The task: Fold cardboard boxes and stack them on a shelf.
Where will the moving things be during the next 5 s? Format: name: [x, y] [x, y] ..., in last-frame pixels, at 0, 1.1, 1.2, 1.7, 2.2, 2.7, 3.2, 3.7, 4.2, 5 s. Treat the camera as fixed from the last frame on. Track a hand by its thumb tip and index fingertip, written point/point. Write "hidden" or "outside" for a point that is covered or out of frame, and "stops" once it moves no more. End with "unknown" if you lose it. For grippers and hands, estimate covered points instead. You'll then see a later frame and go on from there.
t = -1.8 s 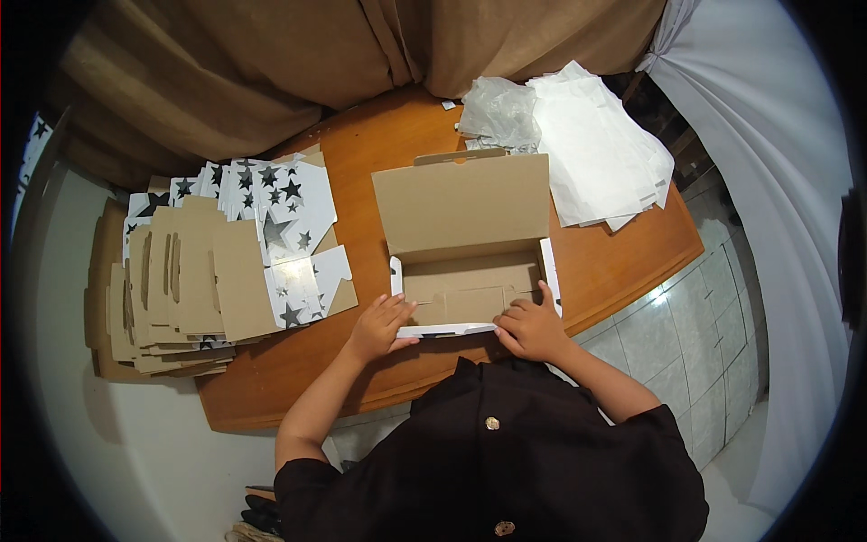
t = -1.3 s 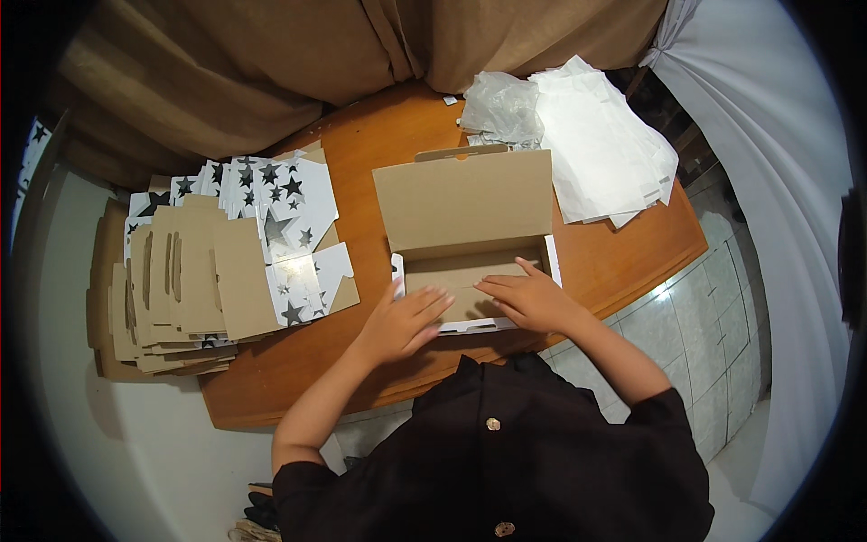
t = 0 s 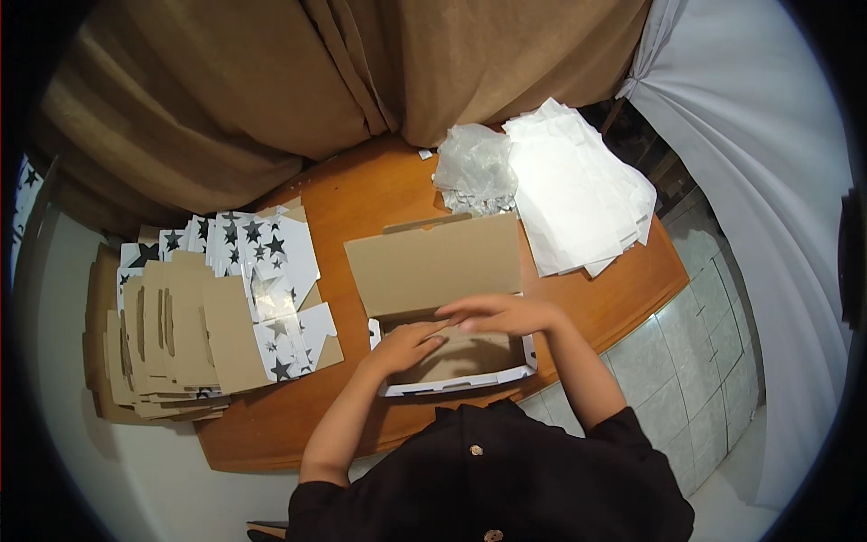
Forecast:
star-patterned cardboard shoe box: [448, 339] [436, 305] stops
white tissue paper sheet: [577, 187] [560, 274] [535, 290] [481, 309] [449, 316] [452, 330] [455, 320] [439, 322] [451, 317] [434, 331]
small silica gel packet: hidden hidden hidden hidden hidden hidden hidden [512, 227] [513, 221] [485, 266]
left hand: [441, 352]/[445, 342] [403, 326]/[401, 314] [421, 312]/[422, 301] [431, 336]/[423, 336] [406, 346]/[403, 321] [456, 329]/[465, 306] [463, 340]/[467, 329] [451, 366]/[445, 365] [446, 318]/[439, 316] [414, 317]/[417, 312]
right hand: [467, 324]/[445, 311] [544, 326]/[537, 306] [522, 348]/[510, 330] [474, 394]/[463, 374] [463, 376]/[461, 350] [501, 326]/[486, 308] [509, 226]/[514, 214] [511, 238]/[516, 231] [505, 241]/[512, 234] [494, 292]/[497, 285]

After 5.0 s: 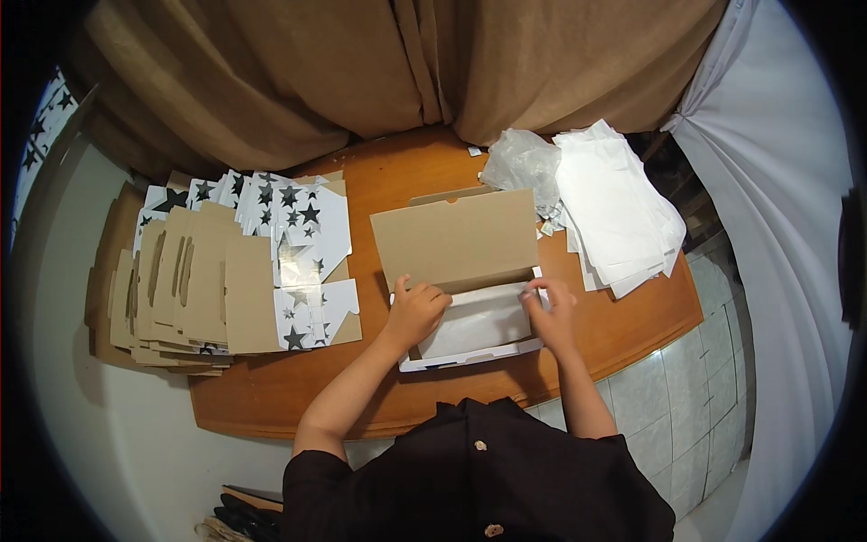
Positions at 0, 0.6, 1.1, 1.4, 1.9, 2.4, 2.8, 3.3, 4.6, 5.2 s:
star-patterned cardboard shoe box: [467, 306] [467, 306] [467, 306] [467, 306] [464, 305] [473, 283] [474, 305] [469, 298] [469, 284] [469, 283]
white tissue paper sheet: [477, 321] [466, 340] [471, 335] [470, 333] [483, 341] [483, 341] [483, 341] hidden hidden hidden
small silica gel packet: [516, 271] [482, 311] hidden hidden hidden hidden hidden hidden hidden hidden
left hand: [442, 308]/[446, 304] [449, 345]/[454, 337] [464, 336]/[479, 309] [450, 334]/[464, 306] [430, 307]/[381, 272] [404, 242]/[383, 233] [387, 274]/[388, 246] [438, 329]/[380, 288] [450, 330]/[448, 319] [452, 331]/[448, 323]
right hand: [526, 296]/[530, 290] [487, 318]/[486, 303] [492, 327]/[489, 311] [492, 320]/[489, 296] [510, 303]/[533, 266] [532, 279]/[572, 254] [529, 299]/[584, 268] [496, 320]/[549, 285] [497, 319]/[528, 299] [501, 319]/[526, 301]

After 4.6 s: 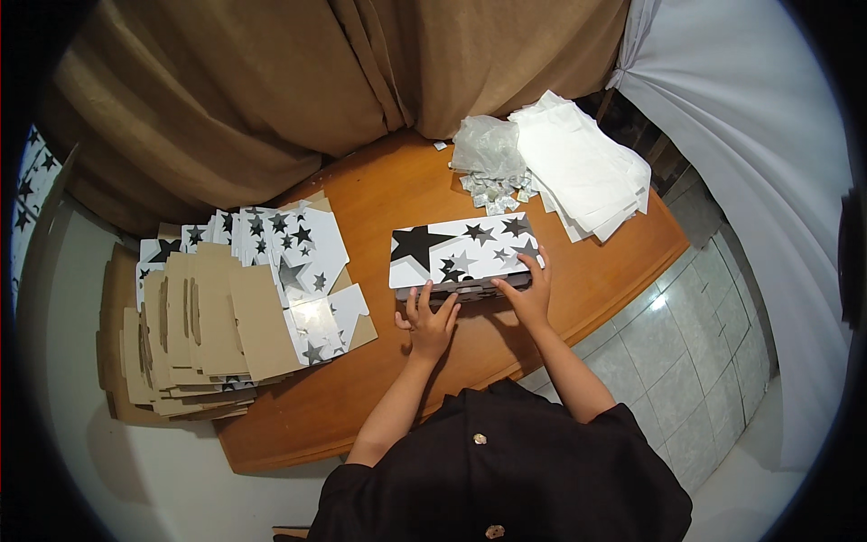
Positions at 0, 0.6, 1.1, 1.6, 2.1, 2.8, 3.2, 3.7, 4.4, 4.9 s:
star-patterned cardboard shoe box: [463, 257] [464, 257] [464, 257] [465, 258] [464, 256] [465, 257] [465, 279] [445, 282] [414, 356] [247, 499]
left hand: [456, 308]/[452, 298] [459, 308]/[453, 301] [441, 298]/[441, 277] [443, 298]/[441, 280] [444, 298]/[442, 280] [455, 298]/[443, 284] [439, 313]/[436, 299] [451, 340]/[413, 324] [414, 423]/[380, 396] unknown
right hand: [497, 284]/[520, 259] [500, 283]/[519, 262] [503, 292]/[505, 274] [489, 302]/[483, 289] [480, 300]/[475, 295] [475, 290]/[478, 274] [487, 288]/[487, 284] [519, 289]/[525, 265] [493, 375]/[488, 334] [418, 485]/[427, 417]

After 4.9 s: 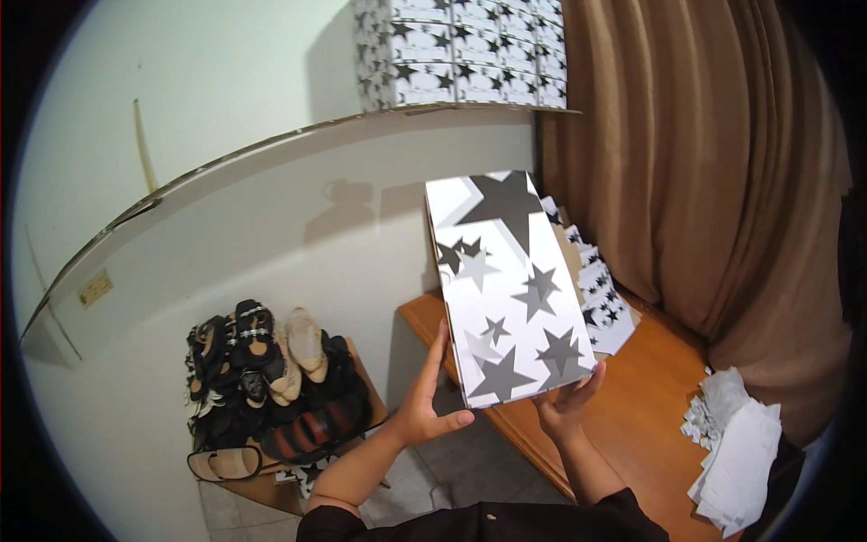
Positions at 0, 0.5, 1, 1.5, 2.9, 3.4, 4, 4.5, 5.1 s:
star-patterned cardboard shoe box: [508, 287] [339, 127] [342, 90] [346, 99] hidden hidden hidden hidden hidden
star-patterned cardboard shoe box: [596, 291] [596, 291] [596, 291] [596, 291] [596, 291] [596, 291] [603, 393] [605, 392] [611, 396]
right hand: [526, 397]/[602, 363] [392, 193]/[444, 141] [372, 94]/[382, 69] [365, 110]/[374, 108] [550, 421]/[568, 411] [622, 451]/[629, 446] [629, 462]/[645, 454] [624, 467]/[644, 461] [633, 477]/[642, 473]

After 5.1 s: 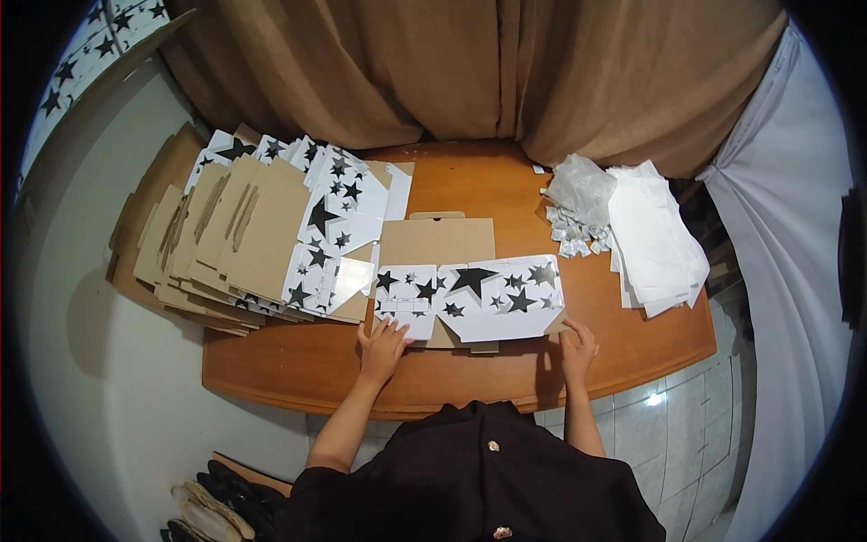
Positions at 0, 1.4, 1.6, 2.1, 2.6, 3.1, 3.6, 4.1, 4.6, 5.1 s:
star-patterned cardboard shoe box: [465, 290] [473, 327] [480, 336] [472, 342] [475, 342] [471, 322] [488, 322] [494, 321] [493, 319] [479, 315]
left hand: [410, 342]/[406, 328] [404, 281]/[423, 283] [408, 286]/[427, 291] [401, 291]/[420, 286] [403, 291]/[417, 283] [396, 287]/[407, 282] [392, 317]/[388, 302] [436, 342]/[438, 310] [438, 331]/[418, 295] [436, 329]/[435, 309]
right hand: [562, 337]/[565, 326] [613, 338]/[578, 308] [593, 322]/[569, 308] [571, 317]/[556, 311] [559, 320]/[557, 311] [549, 312]/[552, 311] [579, 326]/[584, 309] [572, 322]/[584, 302] [578, 328]/[583, 310] [538, 334]/[551, 305]

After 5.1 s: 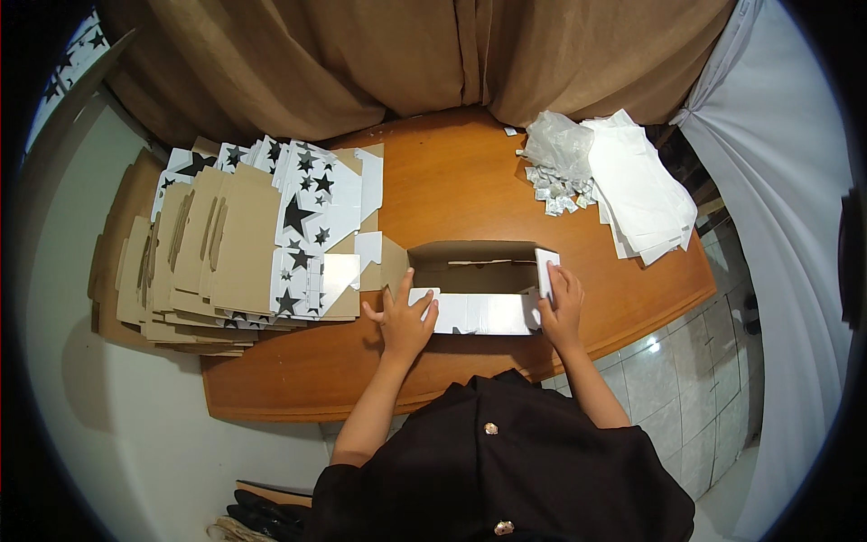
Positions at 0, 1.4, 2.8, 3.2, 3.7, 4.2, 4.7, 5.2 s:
left hand: [434, 311]/[430, 290] [436, 320]/[435, 290] [436, 283]/[397, 252] [382, 244]/[406, 265] [433, 306]/[409, 271] [447, 339]/[437, 306] [457, 323]/[458, 301] [480, 326]/[482, 300]
right hand: [541, 299]/[550, 267] [535, 275]/[570, 241] [527, 268]/[546, 244] [593, 232]/[558, 259] [573, 280]/[562, 274] [553, 314]/[565, 287] [560, 313]/[566, 292] [533, 316]/[523, 300]

